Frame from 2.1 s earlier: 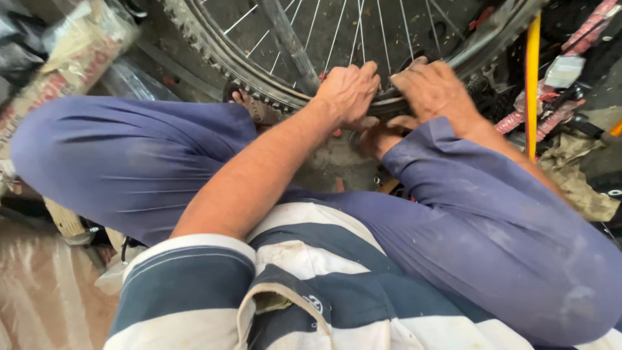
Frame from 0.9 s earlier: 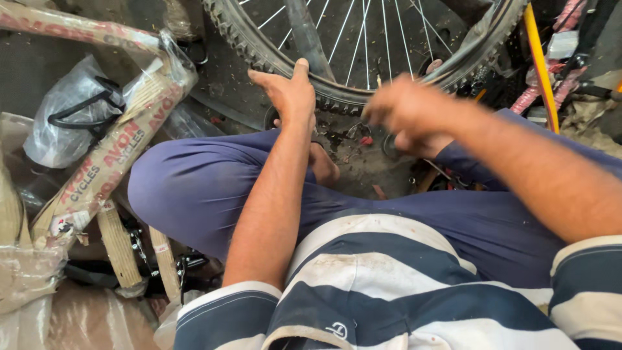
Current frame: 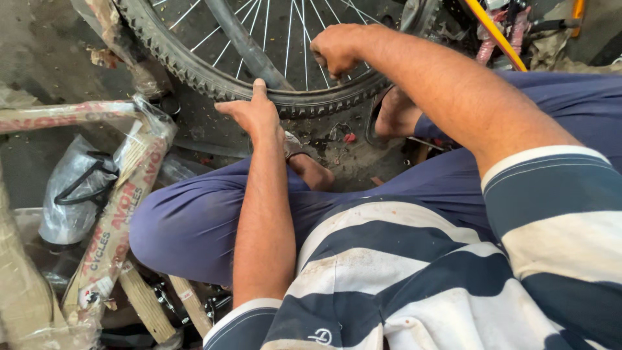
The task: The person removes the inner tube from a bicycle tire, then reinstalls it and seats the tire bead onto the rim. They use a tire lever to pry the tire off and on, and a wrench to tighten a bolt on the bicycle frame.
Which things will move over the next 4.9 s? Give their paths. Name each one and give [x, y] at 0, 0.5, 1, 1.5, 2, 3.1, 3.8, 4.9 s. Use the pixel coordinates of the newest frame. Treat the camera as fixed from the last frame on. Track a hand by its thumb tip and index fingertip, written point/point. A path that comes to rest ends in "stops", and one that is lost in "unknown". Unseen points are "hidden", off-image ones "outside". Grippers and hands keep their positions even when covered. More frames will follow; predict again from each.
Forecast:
spoked bicycle wheel with knobby tire: [282, 44] [296, 42] [305, 39] [305, 38] [305, 41] [294, 59] [289, 51] outside
dark grey rubber inner tube: [245, 44] [252, 46] [258, 47] [253, 49] [252, 50] [250, 59] [236, 42] outside
left hand: [260, 81]/[219, 103] [264, 79]/[223, 103] [268, 78]/[224, 101] [262, 78]/[216, 104] [258, 81]/[213, 102] [253, 84]/[209, 102] [222, 61]/[180, 73] [266, 74]/[209, 92]
right hand: [336, 80]/[327, 66] [334, 77]/[337, 56] [335, 78]/[338, 42] [336, 81]/[329, 63] [321, 70]/[324, 59] [310, 64]/[317, 61] unknown

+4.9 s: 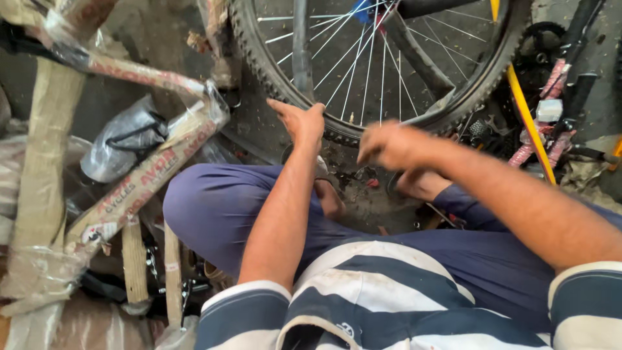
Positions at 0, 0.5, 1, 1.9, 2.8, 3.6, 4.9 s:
spoked bicycle wheel with knobby tire: [379, 49] [386, 62] [392, 66] [393, 69] [393, 68] [384, 44] [380, 29]
dark grey rubber inner tube: [413, 53] [417, 57] [421, 61] [421, 63] [422, 63] [407, 52] [403, 52]
left hand: [321, 104]/[268, 103] [325, 104]/[272, 104] [327, 105]/[272, 104] [327, 104]/[271, 103] [326, 104]/[272, 103] [318, 108]/[268, 107] [310, 113]/[262, 110]
right hand: [375, 162]/[364, 159] [364, 117]/[353, 114] [362, 116]/[359, 108] [364, 114]/[354, 111] [362, 119]/[356, 114] [343, 119]/[356, 116] [336, 126]/[347, 123]

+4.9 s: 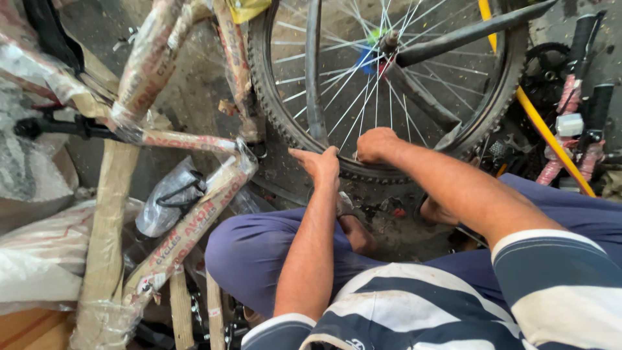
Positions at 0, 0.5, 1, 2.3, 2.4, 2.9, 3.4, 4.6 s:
spoked bicycle wheel with knobby tire: [389, 66] [388, 79] [386, 100] [390, 101] [392, 98] [388, 105] [376, 68] [363, 73]
dark grey rubber inner tube: [413, 83] [410, 91] [427, 107] [428, 139] [433, 139] [476, 126] [478, 123] outside
left hand: [334, 148]/[290, 151] [321, 140]/[276, 137] [383, 182]/[397, 166] [326, 158]/[328, 153] [330, 162]/[337, 148] [350, 177]/[361, 159] [327, 179]/[332, 160] [330, 173]/[339, 149]
right hand: [359, 156]/[369, 152] [356, 151]/[360, 141] [430, 157]/[417, 148] [504, 118]/[489, 95] [490, 130]/[477, 97] [402, 191]/[388, 162] [387, 178]/[380, 157] [405, 182]/[391, 159]

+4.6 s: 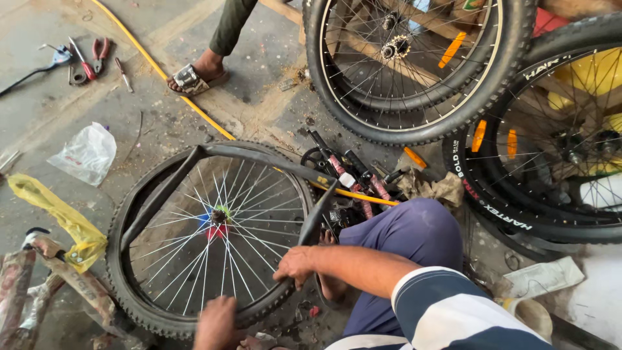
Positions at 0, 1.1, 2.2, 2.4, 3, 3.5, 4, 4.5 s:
spoked bicycle wheel with knobby tire: [214, 238] [232, 222] [226, 227] [226, 230] [244, 231] [235, 221] [239, 218] [234, 219]
dark grey rubber inner tube: [248, 156] [176, 281] [166, 284] [168, 290] [227, 286] [140, 296] [107, 229] [101, 228]
left hand: [243, 332]/[236, 305] [275, 311]/[264, 291] [273, 321]/[265, 290] [278, 310]/[273, 290] [221, 286]/[222, 271] [235, 333]/[224, 301] [256, 315]/[249, 294] [271, 311]/[262, 291]
right hand: [302, 289]/[280, 280] [311, 279]/[292, 272] [293, 289]/[275, 282] [295, 287]/[280, 277] [298, 297]/[285, 262] [288, 315]/[267, 278] [284, 287]/[272, 274] [286, 293]/[273, 275]

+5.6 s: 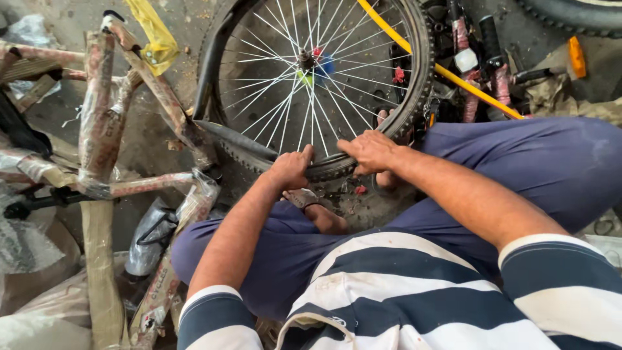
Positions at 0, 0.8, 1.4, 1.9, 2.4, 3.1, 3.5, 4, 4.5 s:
spoked bicycle wheel with knobby tire: [313, 70] [309, 73] [311, 78] [311, 82] [320, 76] [321, 68] [322, 82] [329, 99] [332, 103]
dark grey rubber inner tube: [204, 112] [203, 119] [199, 112] [196, 101] [214, 135] [266, 153] [304, 155] [405, 108] [402, 110]
left hand: [308, 180]/[310, 158] [343, 177]/[341, 159] [328, 190]/[325, 170] [333, 195]/[328, 180] [306, 143]/[294, 130] [237, 148]/[244, 133] [276, 167]/[281, 158] [291, 181]/[295, 166] [289, 186]/[291, 175]
right hand: [358, 171]/[346, 148] [379, 156]/[363, 146] [377, 170]/[364, 149] [396, 151]/[384, 139] [401, 126]/[391, 123] [350, 180]/[335, 158] [333, 171]/[320, 142] [340, 178]/[332, 165] [333, 194]/[322, 173]

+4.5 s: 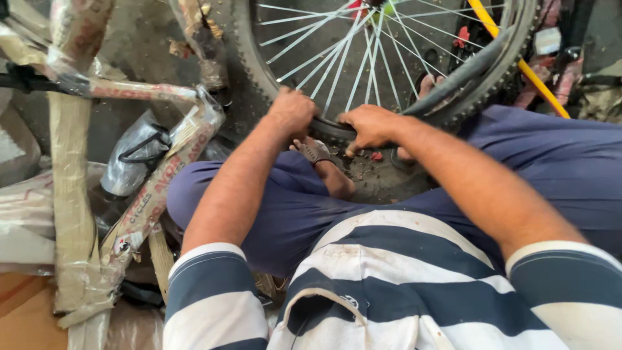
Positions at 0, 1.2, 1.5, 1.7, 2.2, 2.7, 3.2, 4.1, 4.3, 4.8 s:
spoked bicycle wheel with knobby tire: [384, 47] [357, 38] [353, 22] [357, 15] [358, 14] [356, 25] outside outside outside outside
dark grey rubber inner tube: [462, 78] [439, 90] hidden hidden hidden hidden hidden hidden hidden hidden
left hand: [305, 131]/[309, 120] [356, 154]/[361, 123] [358, 152]/[357, 131] [366, 152]/[365, 126] [368, 151]/[368, 127] [350, 157]/[351, 137] [346, 123]/[342, 96] [298, 104]/[305, 93] [297, 96]/[303, 88] [313, 100]/[316, 95]
right hand: [355, 153]/[347, 126] [398, 145]/[379, 118] [410, 133]/[396, 118] [413, 137]/[400, 111] [438, 110]/[420, 98] [471, 84]/[459, 74] [479, 41]/[480, 8] [401, 112]/[383, 100] [395, 109]/[391, 94] [388, 106]/[385, 99]

